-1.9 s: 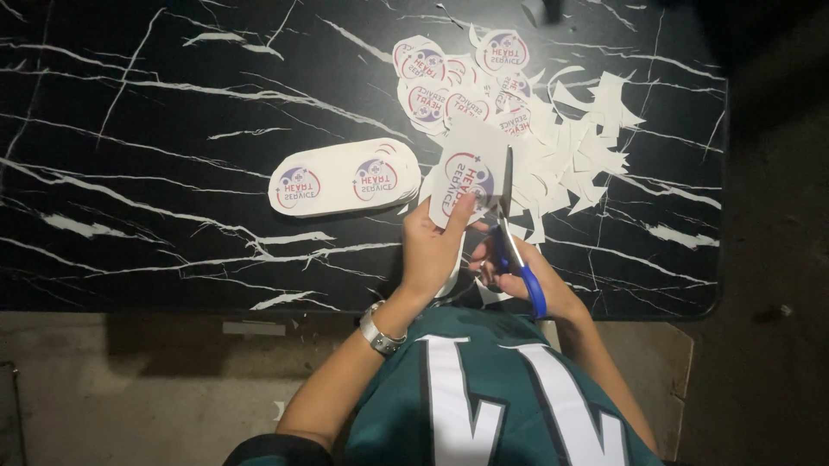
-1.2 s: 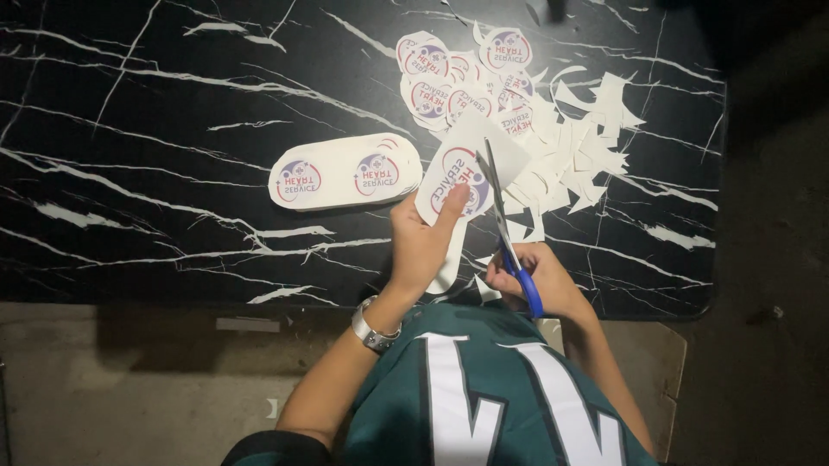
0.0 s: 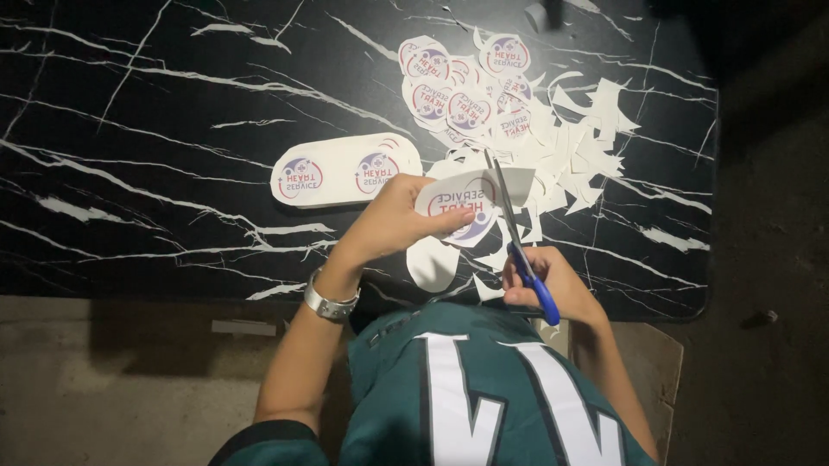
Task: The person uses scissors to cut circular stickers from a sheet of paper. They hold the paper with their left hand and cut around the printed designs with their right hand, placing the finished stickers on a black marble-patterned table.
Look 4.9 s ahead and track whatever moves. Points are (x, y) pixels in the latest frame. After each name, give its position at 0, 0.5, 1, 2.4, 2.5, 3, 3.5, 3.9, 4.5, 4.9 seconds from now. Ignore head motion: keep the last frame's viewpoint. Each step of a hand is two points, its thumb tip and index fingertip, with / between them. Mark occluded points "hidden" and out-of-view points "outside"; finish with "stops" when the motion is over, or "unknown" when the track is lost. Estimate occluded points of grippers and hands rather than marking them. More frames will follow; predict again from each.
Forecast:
blue-handled scissors: (514, 239) (512, 243) (539, 213) (515, 238) (514, 238) (518, 243) (516, 244) (546, 237) (576, 253) (533, 225)
single-logo sticker piece: (460, 207) (456, 219) (459, 239) (465, 208) (464, 208) (454, 211) (447, 206) (481, 200) (514, 142) (514, 142)
oval two-logo sticker sheet: (434, 252) (434, 252) (434, 252) (434, 252) (434, 252) (434, 252) (434, 252) (434, 252) (434, 252) (483, 189)
left hand: (468, 217)/(469, 210) (462, 233)/(457, 223) (462, 250)/(459, 239) (474, 215)/(471, 200) (474, 214)/(470, 202) (465, 206)/(460, 203) (461, 212)/(456, 210) (485, 207)/(479, 205) (470, 141)/(468, 118) (459, 248)/(435, 190)
right hand: (503, 301)/(516, 287) (508, 312)/(517, 291) (503, 265)/(502, 255) (504, 295)/(496, 273) (506, 295)/(504, 279) (514, 304)/(525, 295) (518, 303)/(531, 297) (523, 279)/(531, 286) (549, 263)/(548, 277) (513, 249)/(525, 258)

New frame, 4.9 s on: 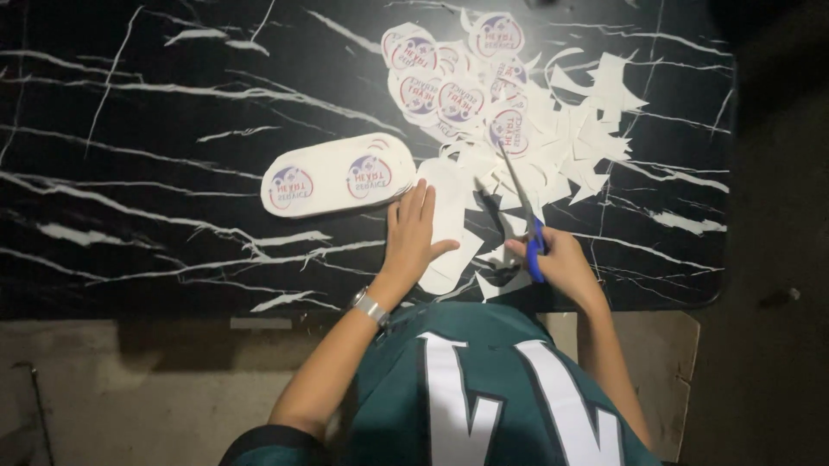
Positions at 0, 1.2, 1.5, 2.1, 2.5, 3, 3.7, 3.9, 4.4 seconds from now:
blue-handled scissors: (531, 220) (493, 232) (481, 232) (509, 209) (538, 208) (536, 243) (513, 258) (509, 255) (502, 254)
oval two-logo sticker sheet: (443, 225) (440, 225) (465, 227) (445, 204) (458, 228) (443, 196) (471, 206) (469, 207) (464, 213)
left hand: (456, 247)/(428, 189) (439, 234)/(404, 200) (451, 237)/(445, 227) (416, 228)/(419, 217) (475, 273)/(477, 241) (424, 205)/(419, 179) (444, 211)/(443, 177) (444, 210)/(444, 177) (444, 216)/(442, 187)
right hand: (510, 246)/(524, 255) (472, 258)/(481, 261) (460, 255)/(467, 252) (481, 229)/(478, 219) (503, 229)/(498, 226) (518, 294)/(509, 258) (514, 321)/(500, 292) (511, 316)/(503, 298) (499, 311)/(498, 302)

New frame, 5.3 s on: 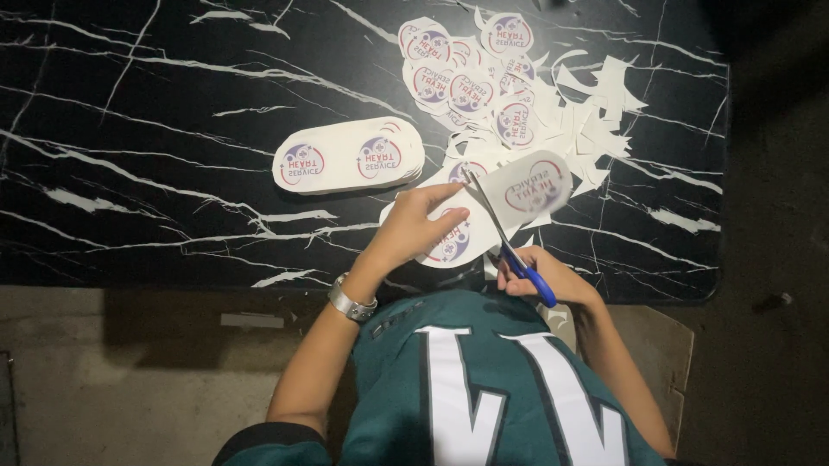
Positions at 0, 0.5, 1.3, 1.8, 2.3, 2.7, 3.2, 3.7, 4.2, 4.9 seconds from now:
blue-handled scissors: (505, 241) (490, 247) (549, 193) (521, 236) (519, 234) (523, 235) (524, 236) (523, 238) (521, 237) (522, 211)
oval two-logo sticker sheet: (477, 217) (443, 234) (462, 206) (468, 185) (471, 185) (475, 183) (472, 178) (468, 186) (465, 193) (453, 195)
left hand: (464, 213)/(461, 186) (447, 218)/(441, 198) (469, 213)/(466, 197) (469, 191)/(463, 175) (475, 195)/(470, 177) (478, 197)/(473, 174) (468, 190)/(470, 181) (471, 201)/(474, 191) (471, 207)/(471, 202) (455, 191)/(459, 189)
right hand: (504, 293)/(505, 285) (481, 280)/(507, 290) (508, 221)/(512, 207) (515, 293)/(501, 263) (507, 289)/(516, 276) (512, 293)/(523, 282) (508, 294)/(511, 282) (509, 300)/(519, 286) (510, 300)/(528, 282) (493, 245)/(485, 247)

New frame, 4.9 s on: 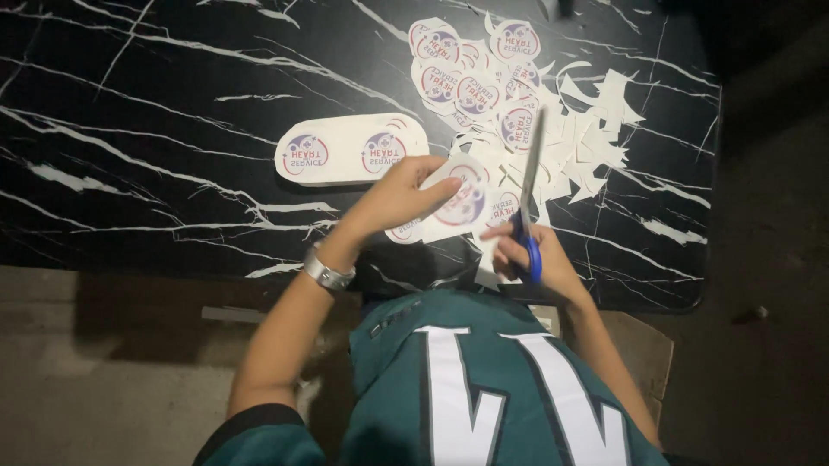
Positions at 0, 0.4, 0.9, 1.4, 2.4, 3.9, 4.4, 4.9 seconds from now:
blue-handled scissors: (525, 214) (562, 185) (501, 227) (511, 225) (514, 231) (560, 180) (585, 145) (538, 170)
oval two-logo sticker sheet: (459, 194) (480, 185) (470, 136) (503, 155) (506, 157) (509, 175) (525, 90) (525, 90)
single-logo sticker piece: (504, 210) (504, 210) (504, 210) (504, 210) (504, 210) (504, 210) (504, 210) (556, 157)
left hand: (461, 190)/(464, 189) (462, 195)/(456, 181) (472, 162)/(461, 150) (511, 184)/(502, 168) (512, 188)/(505, 171) (481, 189)/(463, 144) unknown
right hand: (495, 246)/(487, 248) (514, 198)/(515, 192) (488, 276)/(475, 251) (499, 276)/(481, 247) (499, 270)/(489, 276) (532, 179)/(530, 179) (561, 162)/(568, 162) (516, 211)/(545, 196)

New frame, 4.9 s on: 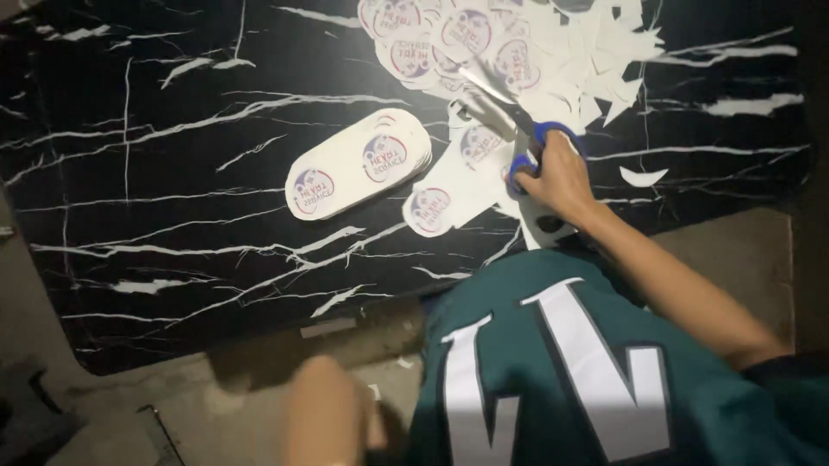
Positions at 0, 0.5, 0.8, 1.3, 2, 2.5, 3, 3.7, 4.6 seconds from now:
blue-handled scissors: (522, 120) (550, 152) (570, 147) (567, 201) (548, 205) stops
single-logo sticker piece: (503, 129) (502, 187) (505, 169) (473, 162) (475, 165) (473, 171) (469, 186) (461, 166) (465, 175)
left hand: (330, 445)/(265, 403) (501, 209)/(498, 197) (513, 197)/(501, 174) (486, 186)/(479, 172) (487, 191)/(481, 182) (480, 192)/(471, 176) (474, 203)/(465, 180) (454, 184)/(446, 163) (456, 179)/(447, 164)
right hand: (513, 173)/(540, 144) (526, 189)/(528, 180) (527, 192)/(534, 188) (573, 255)/(571, 237) (569, 269)/(561, 250) (552, 272)/(557, 260) (565, 281)/(566, 266) (563, 274)/(566, 261) (558, 277)/(560, 255)

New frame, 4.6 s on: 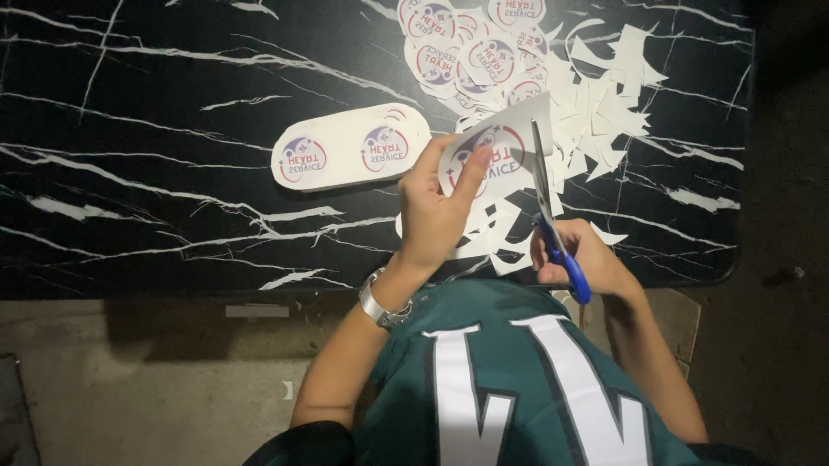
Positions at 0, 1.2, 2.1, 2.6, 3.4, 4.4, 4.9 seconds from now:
blue-handled scissors: (548, 220) (554, 217) (553, 215) (558, 207) (577, 212) (533, 230) (532, 248)
single-logo sticker piece: (492, 158) (490, 158) (498, 171) (470, 107) (462, 60) stops
oval two-logo sticker sheet: (458, 197) (458, 197) (458, 197) (458, 197) (467, 183) (446, 184) (456, 163)
left hand: (487, 156)/(480, 142) (492, 155)/(486, 139) (503, 169)/(503, 158) (464, 124)/(454, 95) (472, 213)/(454, 160) (446, 199)/(427, 174) (447, 137)/(443, 138)
right hand: (543, 282)/(543, 266) (538, 272)/(563, 262) (547, 280)/(563, 263) (529, 222)/(539, 240) (545, 237)/(553, 245) (517, 282)/(517, 273) (547, 316)/(551, 284)

